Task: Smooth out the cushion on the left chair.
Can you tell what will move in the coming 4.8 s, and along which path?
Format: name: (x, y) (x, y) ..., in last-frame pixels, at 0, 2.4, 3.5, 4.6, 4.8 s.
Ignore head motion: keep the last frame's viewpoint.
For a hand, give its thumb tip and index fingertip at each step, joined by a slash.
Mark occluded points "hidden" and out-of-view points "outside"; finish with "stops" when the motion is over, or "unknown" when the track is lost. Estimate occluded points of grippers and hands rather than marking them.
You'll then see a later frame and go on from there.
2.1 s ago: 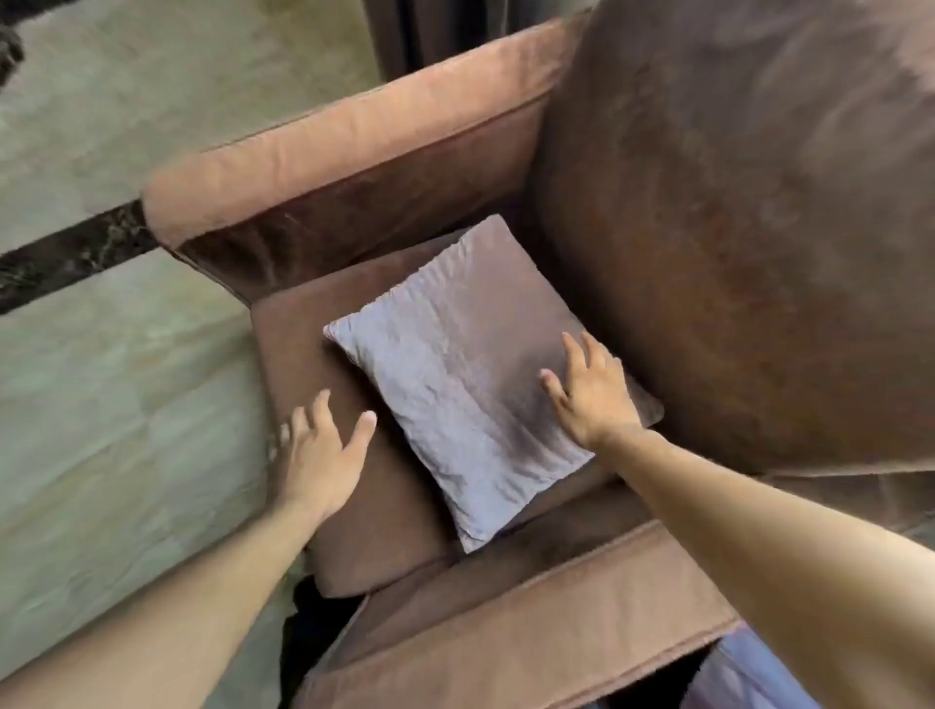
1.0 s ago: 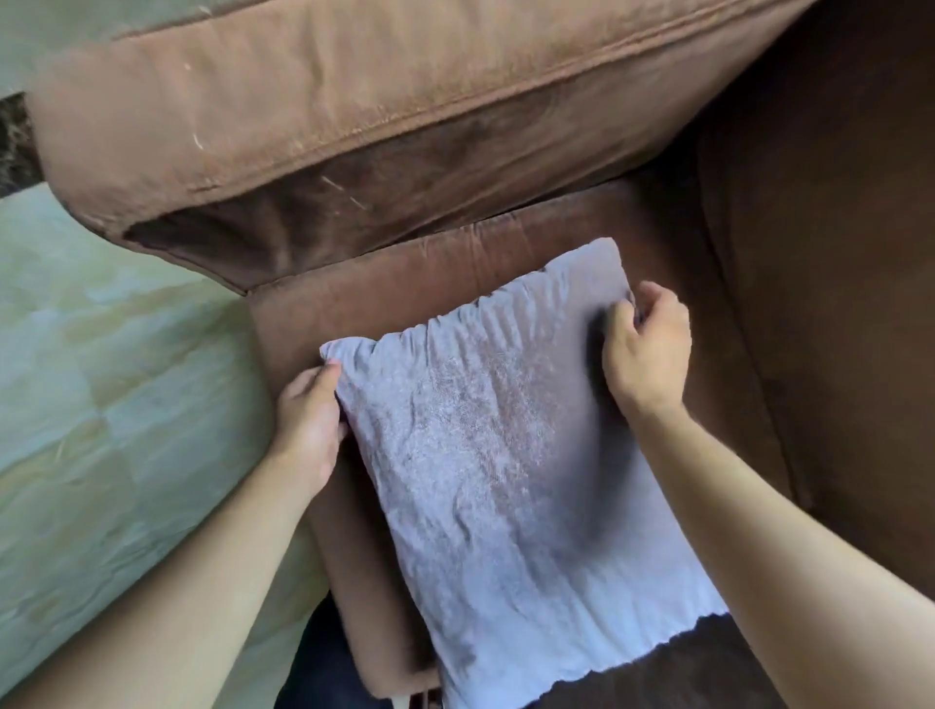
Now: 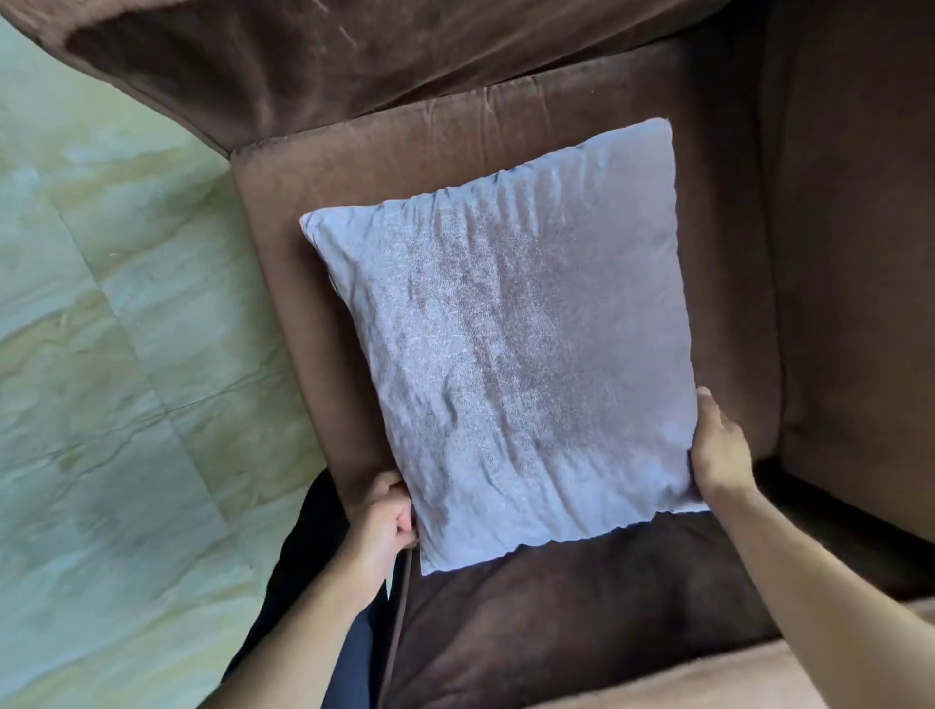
wrinkled gray velvet cushion: (523, 358) hidden (829, 249) (802, 238) (811, 238)

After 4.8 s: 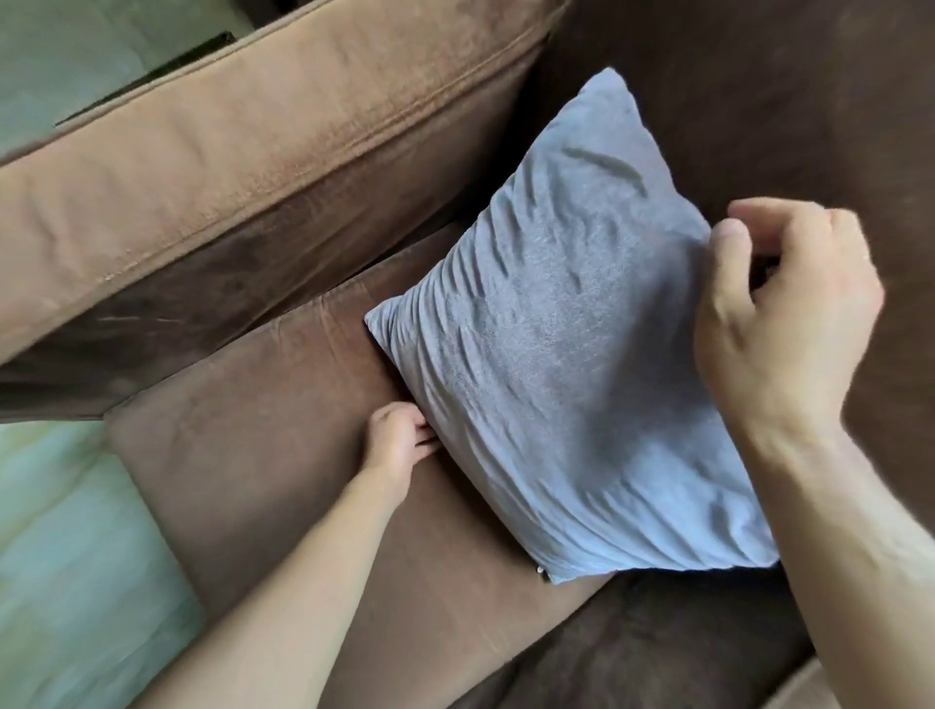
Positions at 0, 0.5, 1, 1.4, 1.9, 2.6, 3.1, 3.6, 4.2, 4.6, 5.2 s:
wrinkled gray velvet cushion: (584, 358) (601, 355) (580, 382) (572, 384) (577, 395) (532, 337) (575, 387) (556, 393) (567, 375) (563, 369) (571, 382)
left hand: (421, 428)/(433, 414) (459, 463)/(468, 452) (574, 249)/(607, 193) (603, 188)/(604, 123) (620, 135)/(633, 153) (883, 497)/(883, 492) (827, 384)/(823, 340) (427, 327)/(433, 346) (564, 211)/(516, 193) (653, 140)/(611, 108) (601, 182)/(565, 162)
right hand: (742, 240)/(748, 224) (815, 330)/(806, 313) (766, 434)/(784, 379) (814, 474)/(829, 434) outside/(903, 553) (597, 568)/(599, 557) (538, 569)/(537, 596) (640, 226)/(665, 195) (697, 318)/(725, 272) (823, 460)/(831, 424) outside/(931, 585)

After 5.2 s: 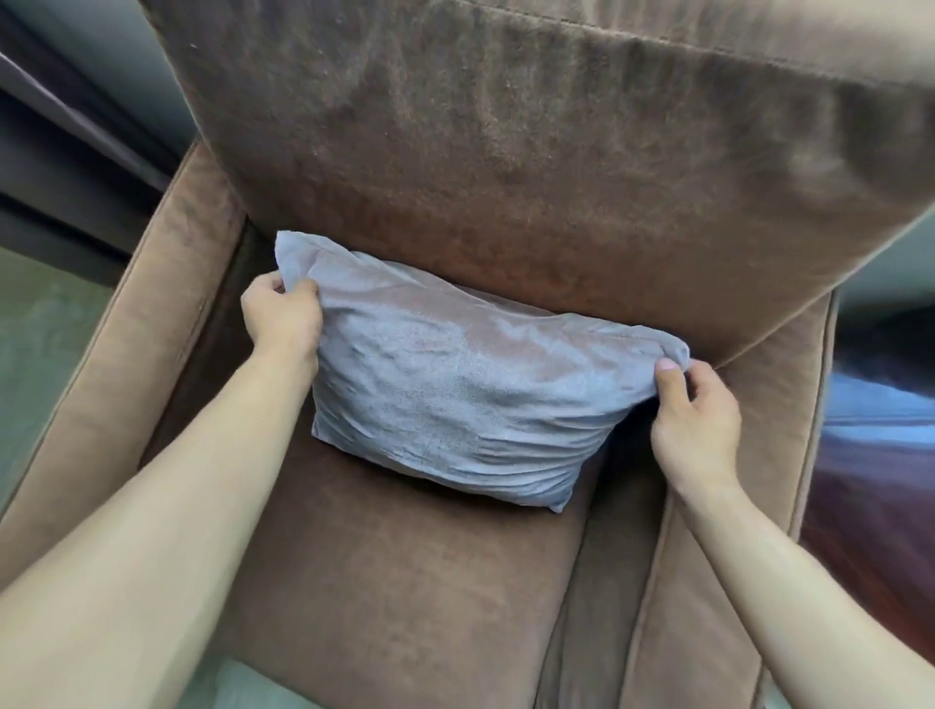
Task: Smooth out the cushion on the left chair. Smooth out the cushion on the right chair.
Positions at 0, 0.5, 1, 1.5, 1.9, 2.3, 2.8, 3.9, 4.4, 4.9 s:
wrinkled gray velvet cushion: (460, 377) (462, 356) (462, 356) (462, 356) (462, 356) (462, 356) hidden hidden hidden hidden
left hand: (309, 283)/(295, 279) (414, 373)/(417, 385) (483, 604)/(447, 552) outside unknown
right hand: (679, 359)/(660, 364) (571, 420)/(549, 404) (664, 590)/(666, 515) outside unknown

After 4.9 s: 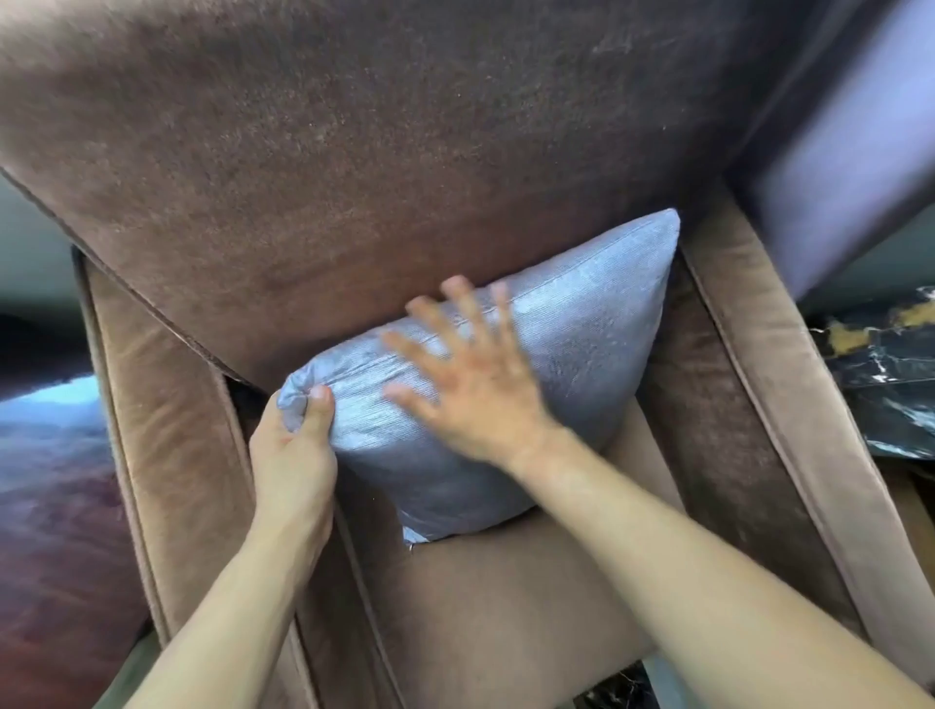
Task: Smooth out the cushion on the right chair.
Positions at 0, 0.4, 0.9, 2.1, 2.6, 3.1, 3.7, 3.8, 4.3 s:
smooth gray velvet cushion: (497, 387) (494, 396) (484, 397) (534, 387) (583, 387) (509, 374) (521, 394) stops
left hand: (320, 386)/(322, 370) (317, 393)/(310, 381) (404, 345)/(382, 305) (689, 225)/(683, 219) (507, 383)/(462, 288) (425, 373)/(363, 359) (425, 440)/(435, 370) (372, 422)/(360, 345) (372, 408)/(333, 348)
right hand: (407, 379)/(403, 335) (641, 225)/(636, 233) (525, 292)/(532, 255) (627, 405)/(602, 423) unknown

